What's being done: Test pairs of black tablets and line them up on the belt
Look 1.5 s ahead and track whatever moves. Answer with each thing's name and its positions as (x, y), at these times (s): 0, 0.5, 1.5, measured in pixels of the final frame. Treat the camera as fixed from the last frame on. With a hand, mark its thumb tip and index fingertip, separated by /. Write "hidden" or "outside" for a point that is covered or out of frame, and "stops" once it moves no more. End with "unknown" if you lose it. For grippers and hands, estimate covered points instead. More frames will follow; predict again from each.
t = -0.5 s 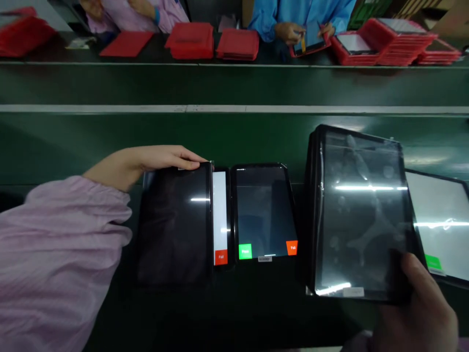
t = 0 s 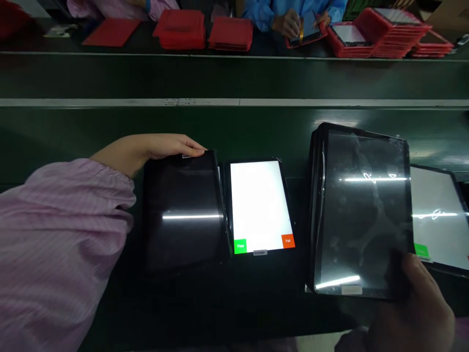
black tablet with dark screen: (183, 215) (190, 219) (193, 219)
black tablet with film and white label: (364, 213) (348, 212) (268, 203)
left hand: (204, 153)/(204, 156) (205, 162)/(214, 158) (226, 187)/(216, 157)
right hand: (365, 270)/(386, 241) (345, 267)/(363, 235) (288, 199)/(294, 177)

